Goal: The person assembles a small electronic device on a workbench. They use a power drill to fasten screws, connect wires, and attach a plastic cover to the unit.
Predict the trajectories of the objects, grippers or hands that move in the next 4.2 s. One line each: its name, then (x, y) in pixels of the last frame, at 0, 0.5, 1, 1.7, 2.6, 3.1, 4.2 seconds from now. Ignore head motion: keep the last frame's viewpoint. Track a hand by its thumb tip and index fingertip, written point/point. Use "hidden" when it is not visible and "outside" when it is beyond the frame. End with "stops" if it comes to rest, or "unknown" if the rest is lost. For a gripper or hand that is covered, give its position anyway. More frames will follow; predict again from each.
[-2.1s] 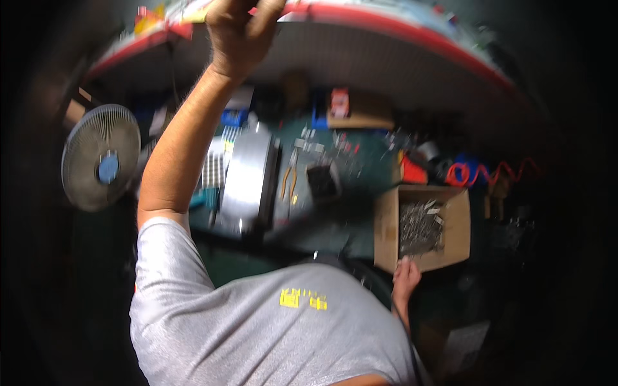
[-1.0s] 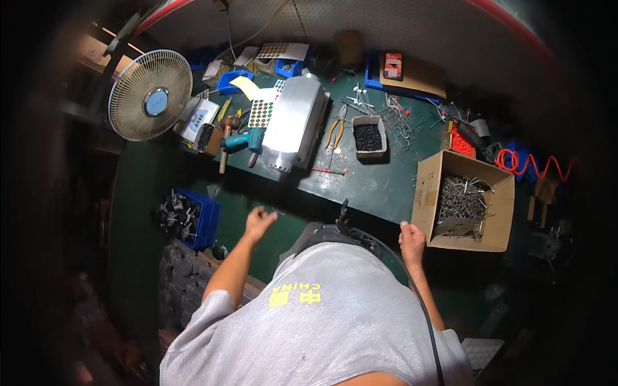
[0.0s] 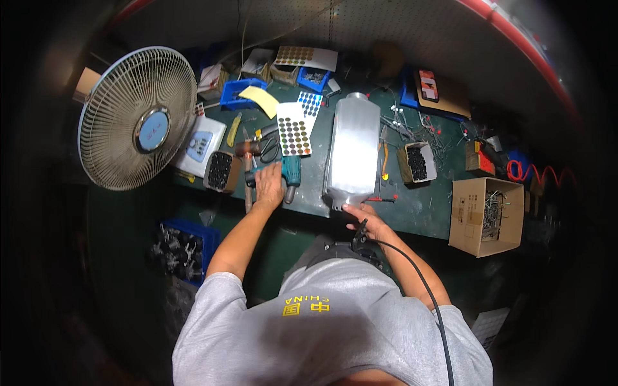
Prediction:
silver metal housing cover: (355, 149) (359, 150) (364, 154) (374, 151) (377, 152) (400, 153) (366, 136)
metal housing base: (327, 164) (348, 159) (367, 155) (366, 156) (362, 154) (372, 154) hidden
teal cordless drill: (288, 172) (281, 174) (298, 196) (367, 201) (366, 189) (375, 181) (299, 69)
left hand: (279, 185)/(280, 163) (271, 184)/(271, 162) (295, 215)/(302, 198) (349, 213)/(357, 194) (349, 205)/(350, 193) (367, 207)/(368, 196) (306, 92)/(304, 78)
right hand: (345, 207)/(345, 207) (342, 207)/(339, 206) (336, 204)/(334, 206) (334, 204)/(332, 211) (350, 205)/(354, 196) (379, 201)/(378, 196) (340, 211)/(339, 213)

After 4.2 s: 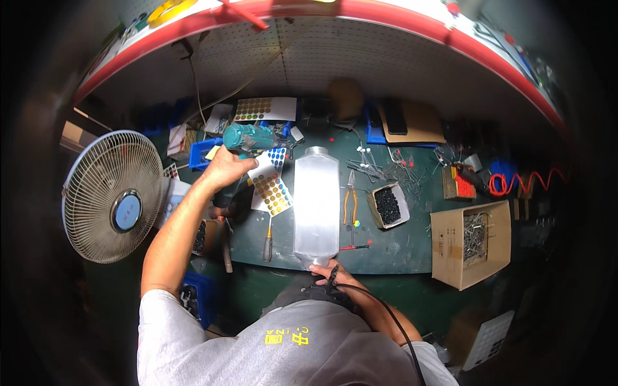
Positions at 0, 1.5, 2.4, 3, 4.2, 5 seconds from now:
silver metal housing cover: (317, 206) (309, 205) (310, 209) (310, 210) (351, 215) (391, 217)
metal housing base: hidden (299, 215) (298, 213) (295, 214) (316, 217) (316, 217)
teal cordless drill: (246, 139) (260, 137) (267, 130) (255, 224) (251, 231) hidden
left hand: (256, 163)/(254, 146) (255, 159)/(257, 152) (262, 152)/(257, 144) (248, 231)/(250, 213) (346, 142)/(342, 134) (369, 163)/(359, 154)
right hand: (311, 267)/(314, 265) (322, 269)/(323, 271) (319, 264)/(321, 262) (310, 272)/(316, 264) (340, 274)/(352, 260) (384, 259)/(388, 248)

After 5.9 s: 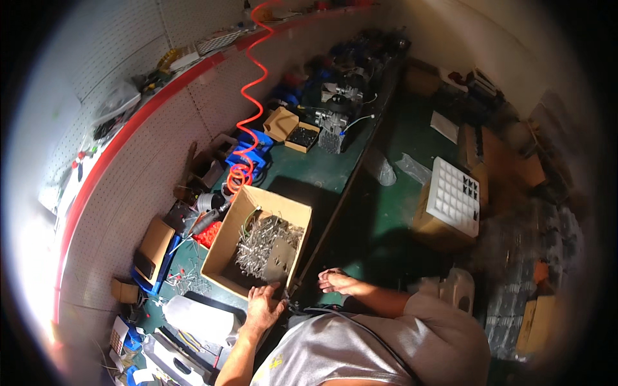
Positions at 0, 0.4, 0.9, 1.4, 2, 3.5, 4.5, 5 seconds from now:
finned metal motor assembly: (332, 129) (332, 129) (332, 129) (332, 140) (330, 155) (169, 361) (179, 357) (185, 353)
left hand: (284, 303)/(277, 285) (284, 286)/(278, 279) (298, 166)/(287, 168) (334, 116)/(328, 118) (345, 163)/(337, 162) outside outside/(199, 383) (198, 380)/(201, 376)
right hand: (320, 278)/(319, 278) (344, 203)/(341, 208) (351, 150)/(345, 163) (350, 135)/(332, 149) (345, 145)/(332, 151) (163, 366)/(154, 336) (170, 364)/(157, 337) (204, 364)/(214, 365)

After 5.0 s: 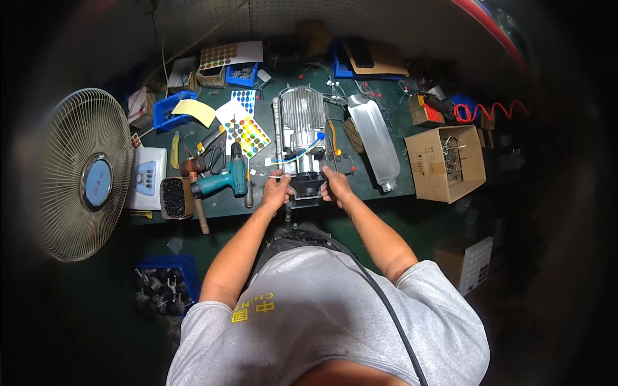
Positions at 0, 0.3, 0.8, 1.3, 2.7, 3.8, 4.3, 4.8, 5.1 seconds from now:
left hand: (288, 174)/(283, 173) (282, 174)/(277, 173) (281, 175)/(276, 171) (278, 178)/(276, 180) (280, 170)/(278, 172) (276, 186)/(273, 187) (306, 178)/(306, 174) (302, 179)/(302, 178) (263, 163)/(262, 164)
right hand: (324, 168)/(322, 178) (318, 168)/(316, 173) (319, 169)/(316, 174) (318, 169)/(319, 169) (318, 193)/(314, 170) (335, 164)/(337, 159) (320, 177)/(320, 172) (309, 179)/(307, 173) (306, 180)/(302, 169)

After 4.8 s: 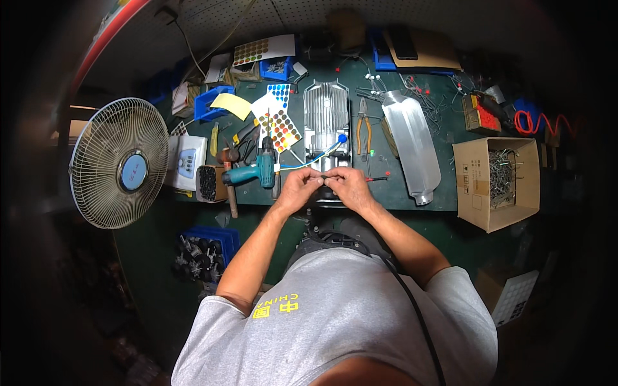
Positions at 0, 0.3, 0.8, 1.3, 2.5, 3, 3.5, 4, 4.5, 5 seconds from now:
left hand: (321, 180)/(323, 179) (290, 159)/(290, 160) (291, 163)/(290, 163) (300, 166)/(297, 171) (297, 167)/(298, 171) (298, 201)/(298, 205) (273, 195)/(275, 197) (269, 184)/(270, 188) (275, 186)/(276, 187) (266, 201)/(267, 205)
right hand: (328, 182)/(328, 175) (323, 183)/(320, 171) (312, 179)/(311, 168) (322, 178)/(322, 171) (337, 175)/(336, 169) (371, 175)/(374, 170) (370, 176)/(371, 168) (381, 214)/(375, 211) (386, 209)/(380, 207) (445, 157)/(440, 151)

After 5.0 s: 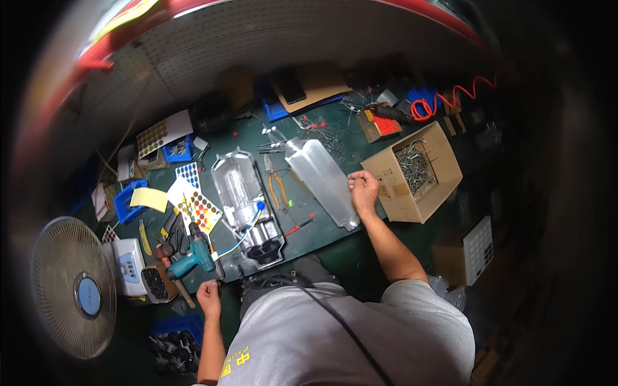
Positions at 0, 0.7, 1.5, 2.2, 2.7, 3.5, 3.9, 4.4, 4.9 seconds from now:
thin wire with white connector: hidden hidden hidden hidden hidden (258, 120) (266, 176) (267, 173) (248, 175)
left hand: (214, 282)/(217, 285) (233, 299)/(235, 304) (240, 295)/(241, 297) (223, 307)/(225, 310) (242, 321)/(244, 323) (212, 211)/(211, 206) (256, 171)/(262, 169) (260, 179)/(265, 175) (249, 194)/(251, 198)
right hand: (357, 179)/(351, 176) (338, 156)/(339, 157) (342, 138)/(343, 137) (333, 124)/(336, 124) (292, 126)/(289, 124) (270, 111)/(272, 108) (275, 179)/(277, 175) (280, 172)/(279, 168) (245, 159)/(246, 156)

